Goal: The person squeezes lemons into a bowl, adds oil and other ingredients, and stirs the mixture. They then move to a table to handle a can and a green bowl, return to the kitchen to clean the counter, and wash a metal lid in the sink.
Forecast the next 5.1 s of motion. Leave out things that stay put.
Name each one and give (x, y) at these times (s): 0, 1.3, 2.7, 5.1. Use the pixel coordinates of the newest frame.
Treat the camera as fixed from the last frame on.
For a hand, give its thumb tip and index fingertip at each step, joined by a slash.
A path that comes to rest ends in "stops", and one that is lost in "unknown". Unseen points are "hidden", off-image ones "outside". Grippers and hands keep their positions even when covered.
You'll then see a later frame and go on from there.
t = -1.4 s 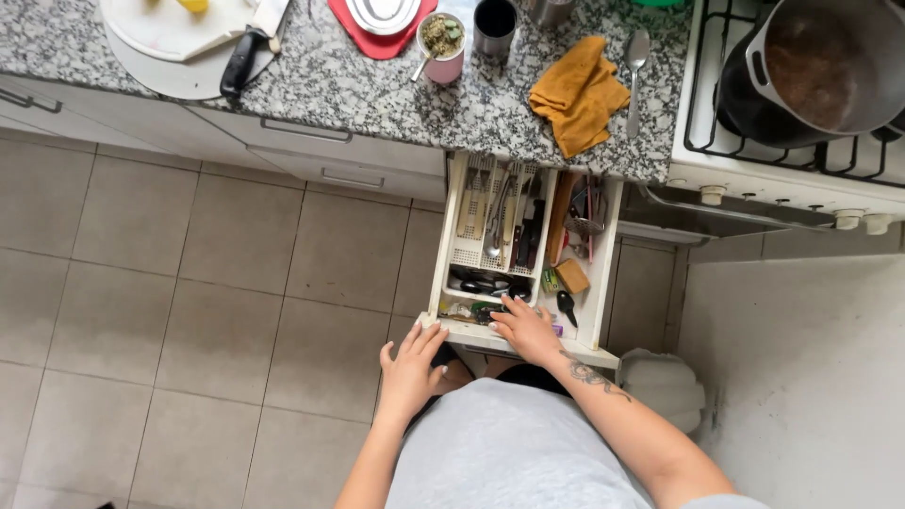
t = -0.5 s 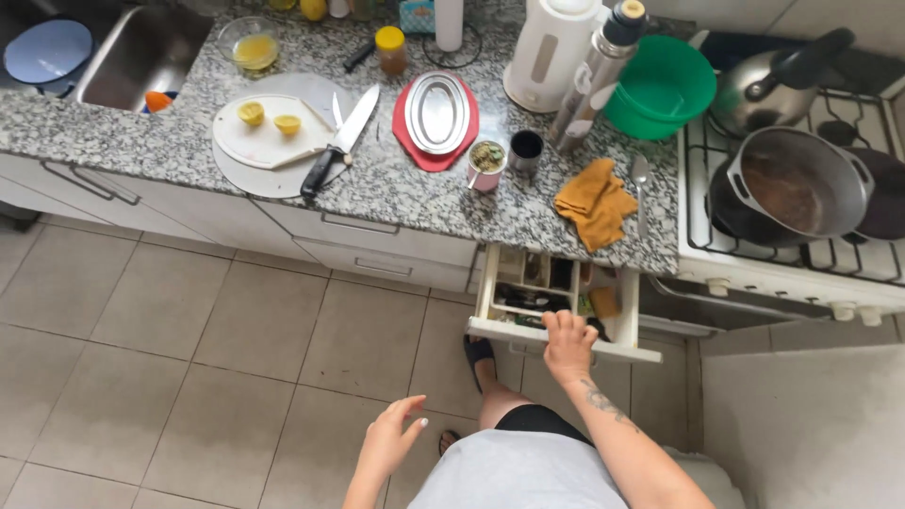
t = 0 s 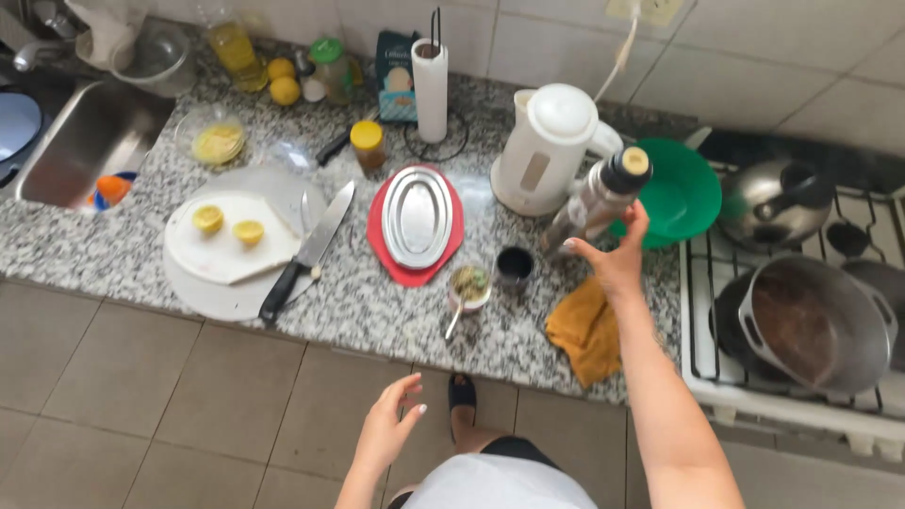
steel thermos: (594, 202) (544, 336) (530, 324) hidden
pink mate cup with metal straw: (470, 288) (478, 300) (464, 297) outside
left hand: (419, 406)/(419, 377) (476, 321)/(462, 269) (461, 320)/(450, 264) unknown
right hand: (574, 239)/(632, 200) (535, 377)/(542, 296) (505, 363)/(528, 285) unknown

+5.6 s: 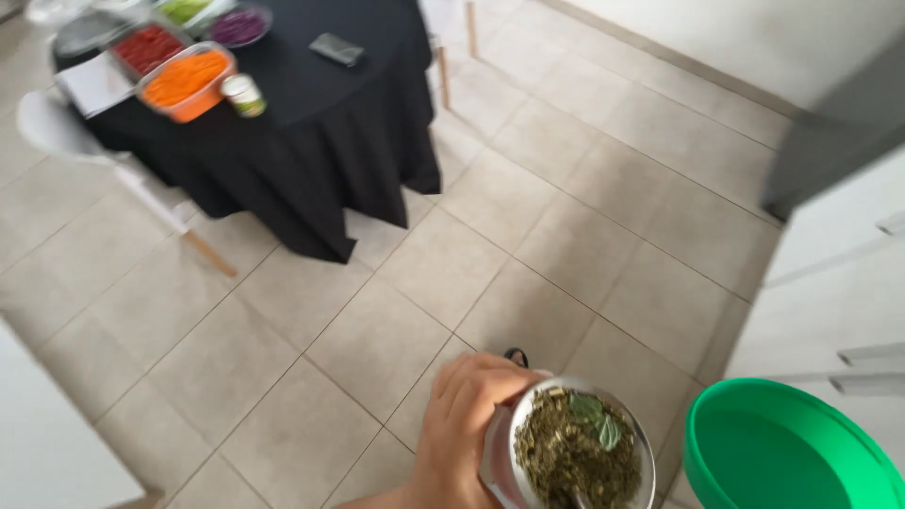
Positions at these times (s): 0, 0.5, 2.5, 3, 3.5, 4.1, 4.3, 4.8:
pink mate cup with metal straw: (573, 450) (442, 12) outside outside outside outside outside outside
green plastic bowl: hidden (579, 137) outside outside outside outside outside outside
left hand: outside/(541, 393) (486, 64)/(421, 24) outside outside outside outside outside outside

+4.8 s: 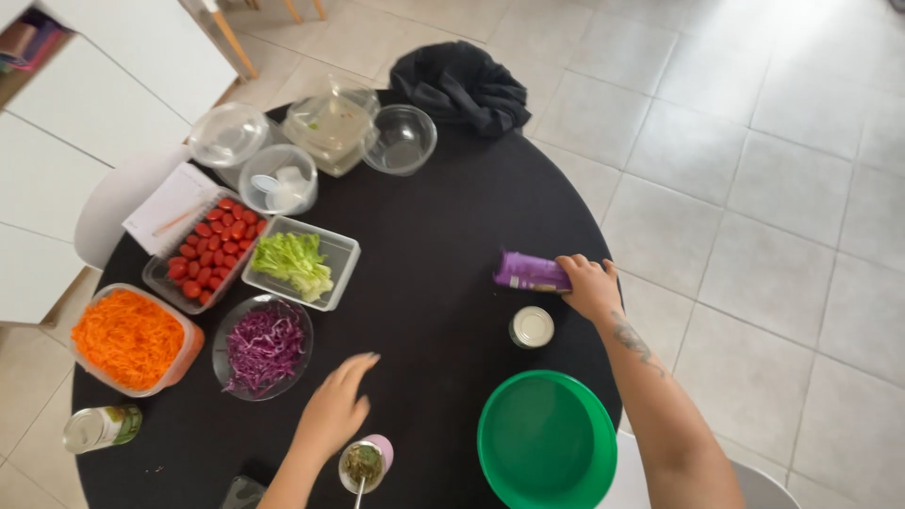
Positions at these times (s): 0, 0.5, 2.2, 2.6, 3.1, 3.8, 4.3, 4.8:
purple cracker packet: (537, 273) outside outside outside outside hidden hidden hidden
tin can with yellow and green label: (530, 328) (537, 338) hidden hidden hidden outside hidden hidden
left hand: (358, 401)/(376, 359) (532, 360)/(545, 322) unknown
right hand: (564, 292)/(558, 262) outside outside outside unknown

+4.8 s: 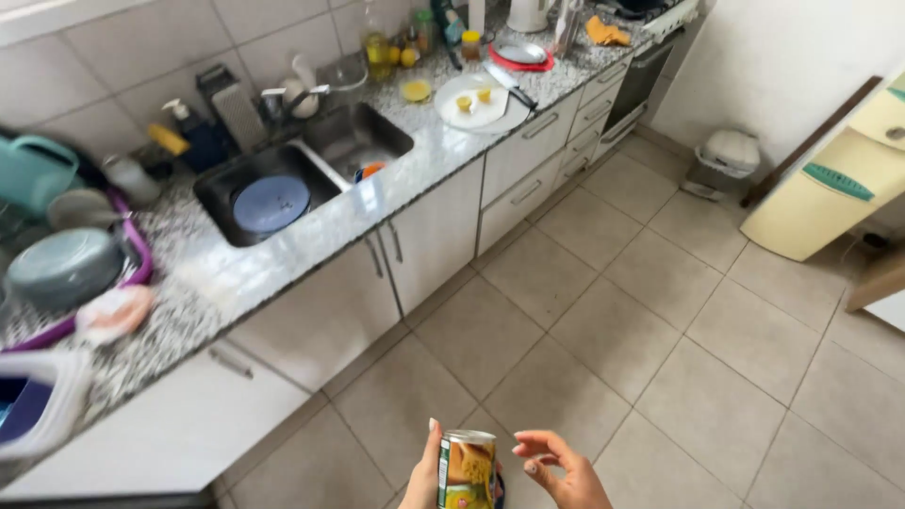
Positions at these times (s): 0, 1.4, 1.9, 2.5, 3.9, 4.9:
tin can with yellow and green label: (467, 471) (462, 32) (441, 48) (440, 39) stops
right hand: (528, 452)/(518, 437) (465, 30)/(466, 18) (440, 49)/(438, 37) (466, 53)/(455, 29) (387, 141)/(370, 140) (389, 191)/(391, 182)

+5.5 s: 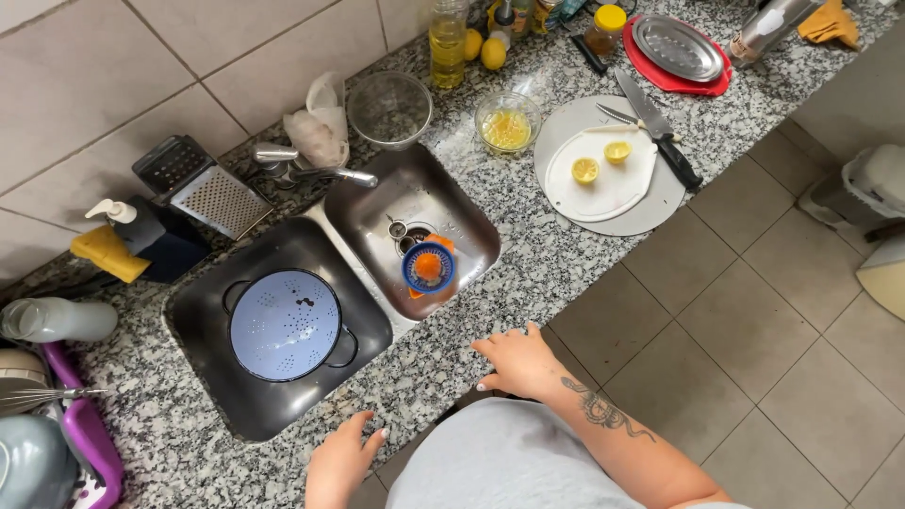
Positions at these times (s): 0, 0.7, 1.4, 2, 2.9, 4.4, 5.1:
squeezed lemon halves: (601, 161) (601, 161) (622, 153) outside outside hidden hidden
left hand: (380, 430)/(369, 415) (522, 319)/(512, 293) (631, 163)/(629, 133) outside outside outside outside/(864, 328)
right hand: (479, 385)/(474, 348) (585, 353)/(586, 319) (800, 321)/(796, 306) outside outside outside (860, 209)/(849, 212)

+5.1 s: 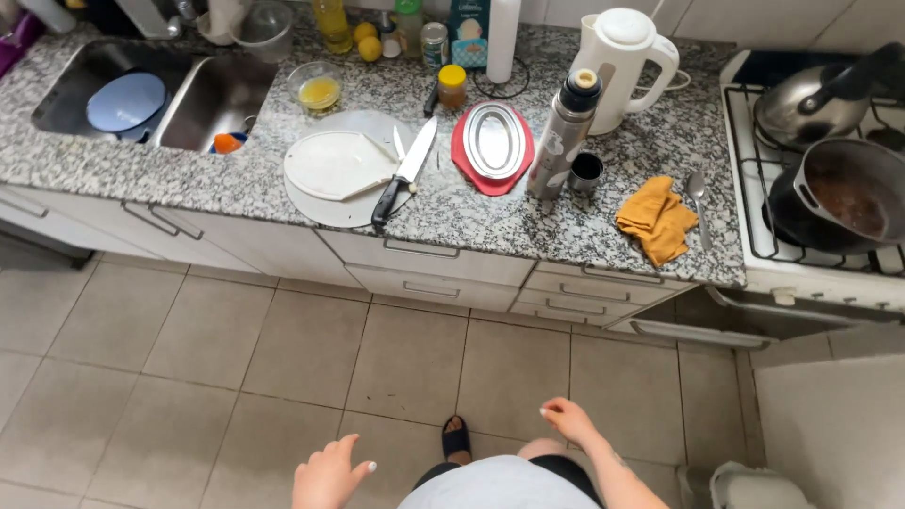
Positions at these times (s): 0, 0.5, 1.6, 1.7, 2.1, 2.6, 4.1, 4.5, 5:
steel thermos: (563, 136) (563, 136) (563, 136) (563, 136) (564, 112) outside stops
white electric kettle: (619, 68) (619, 68) (698, 57) (710, 54) stops
small black and steel thermos cup: (584, 173) (584, 173) (584, 173) (584, 173) (584, 173) (584, 173) (582, 96) stops
orange cloth: (656, 218) (656, 218) (656, 218) (656, 218) (656, 218) (656, 218) (656, 218) (656, 224) (515, 226)
left hand: (368, 463)/(352, 438) (410, 367)/(406, 346) (506, 181)/(486, 164) (539, 169)/(506, 136) (579, 129)/(558, 96) (614, 19)/outside (467, 145)/(452, 134) (516, 185)/(507, 177) (498, 169)/(494, 173)
right hand: (543, 411)/(542, 410) (578, 271)/(576, 265) (730, 58)/(756, 50) (741, 59)/(768, 50) (743, 66)/(763, 55) (745, 39)/outside (574, 102)/(594, 69) (631, 189)/(655, 175) (497, 209)/(498, 187)

